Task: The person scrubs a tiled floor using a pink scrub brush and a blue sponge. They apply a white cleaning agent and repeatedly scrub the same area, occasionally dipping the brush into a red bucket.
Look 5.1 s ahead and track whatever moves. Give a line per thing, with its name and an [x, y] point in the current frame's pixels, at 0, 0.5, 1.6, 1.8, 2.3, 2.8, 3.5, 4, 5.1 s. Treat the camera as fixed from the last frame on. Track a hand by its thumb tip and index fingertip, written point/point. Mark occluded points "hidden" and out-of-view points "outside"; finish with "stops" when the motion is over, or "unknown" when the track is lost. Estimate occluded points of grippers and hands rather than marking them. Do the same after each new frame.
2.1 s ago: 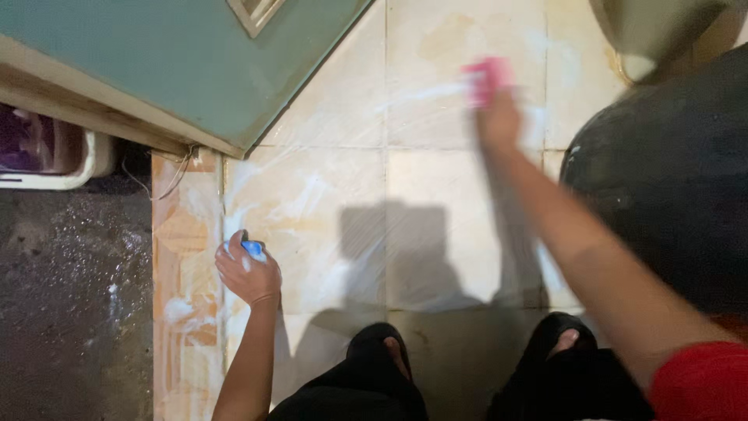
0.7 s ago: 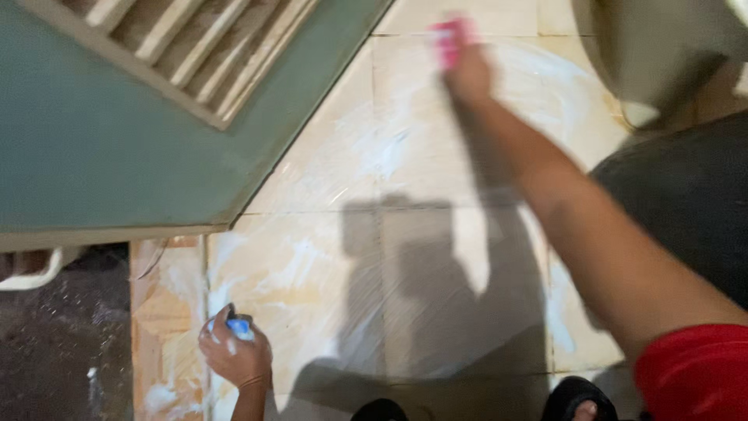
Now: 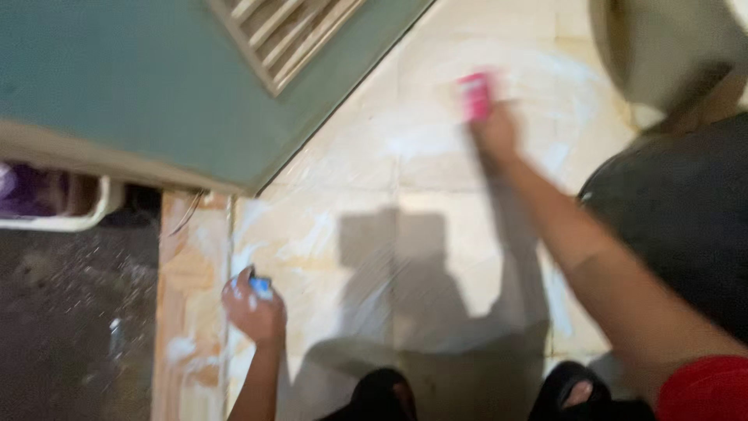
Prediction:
pink scrub brush: [477, 97] [311, 287] [379, 287] [406, 293] [395, 191] [374, 242] [343, 296] [500, 167] [201, 248]
blue soapy sponge: [259, 287] [259, 285] [360, 289] [330, 281] [279, 294] [272, 292] [272, 296] [272, 299] [327, 293]
left hand: [264, 278]/[250, 264] [259, 277]/[244, 265] [344, 259]/[377, 258] [346, 269]/[342, 264] [286, 287]/[259, 273] [284, 289]/[253, 274] [281, 294]/[250, 281] [280, 292]/[251, 280] [232, 249]/[179, 255]
right hand: [474, 100]/[485, 70] [340, 320]/[318, 290] [378, 312]/[388, 252] [408, 326]/[403, 283] [402, 201]/[394, 175] [380, 245]/[377, 225] [350, 302]/[347, 298] [488, 189]/[512, 155] [379, 259]/[379, 230]

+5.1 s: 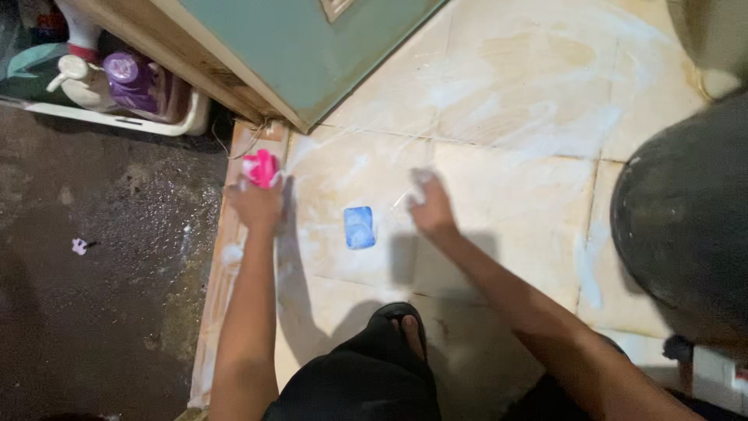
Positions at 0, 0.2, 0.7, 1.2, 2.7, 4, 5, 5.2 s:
pink scrub brush: [261, 170] [255, 181] [269, 134] [253, 210] [247, 265] [232, 135] [223, 191] [192, 334]
left hand: [285, 175]/[243, 173] [277, 198]/[233, 190] [284, 148]/[245, 140] [280, 216]/[239, 209] [269, 276]/[232, 266] [255, 149]/[215, 148] [252, 193]/[225, 194] [225, 328]/[227, 345]
right hand: [410, 200]/[413, 172] [449, 192]/[456, 166] [451, 191]/[449, 167] stops

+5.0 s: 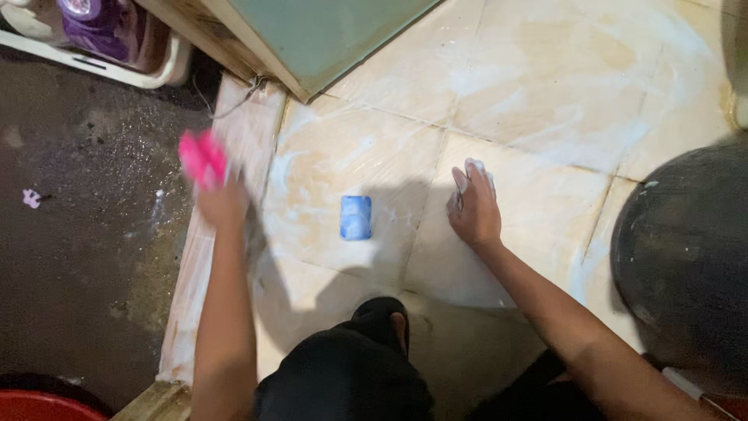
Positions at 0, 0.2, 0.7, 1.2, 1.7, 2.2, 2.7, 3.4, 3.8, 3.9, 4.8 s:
pink scrub brush: [203, 159] [162, 310] [215, 107] [219, 152] [181, 331] [235, 108] [269, 203] [247, 307] [284, 123] [288, 126] [292, 122]
left hand: [238, 164]/[206, 161] [200, 306]/[201, 322] [242, 121]/[190, 119] [234, 132]/[188, 124] [179, 311]/[178, 320] [252, 108]/[227, 102] [290, 198]/[284, 195] [270, 295]/[254, 278] [298, 124]/[295, 121] [300, 128]/[290, 121] [306, 116]/[301, 111]

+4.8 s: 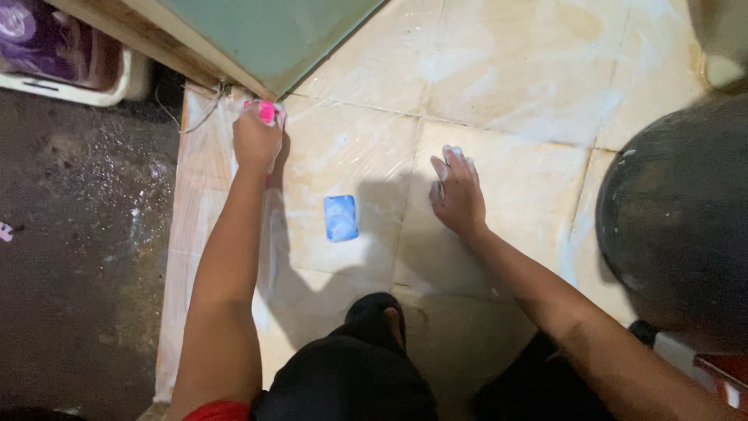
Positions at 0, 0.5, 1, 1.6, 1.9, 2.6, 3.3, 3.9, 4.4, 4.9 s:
pink scrub brush: [263, 126] [248, 337] [318, 147] [388, 147] [581, 120] [486, 97] [404, 177] [321, 153] [601, 61] [405, 38]
blue soapy sponge: [340, 219] [340, 219] [340, 219] [340, 217] [301, 213] [237, 212] [264, 191] [258, 203] stops
left hand: [276, 119]/[271, 114] [266, 332]/[258, 324] [339, 162]/[338, 157] [367, 231]/[347, 195] [323, 225]/[320, 193] [257, 213]/[230, 191] [282, 196]/[251, 170] [279, 200]/[245, 178] stops
right hand: [435, 189]/[435, 160] [435, 190]/[435, 161] [429, 188]/[434, 155] [404, 166]/[394, 138] [565, 132]/[594, 123] [492, 115]/[496, 113] [399, 188]/[404, 177] [350, 170]/[347, 161] [580, 79]/[600, 75] [411, 60]/[421, 50]

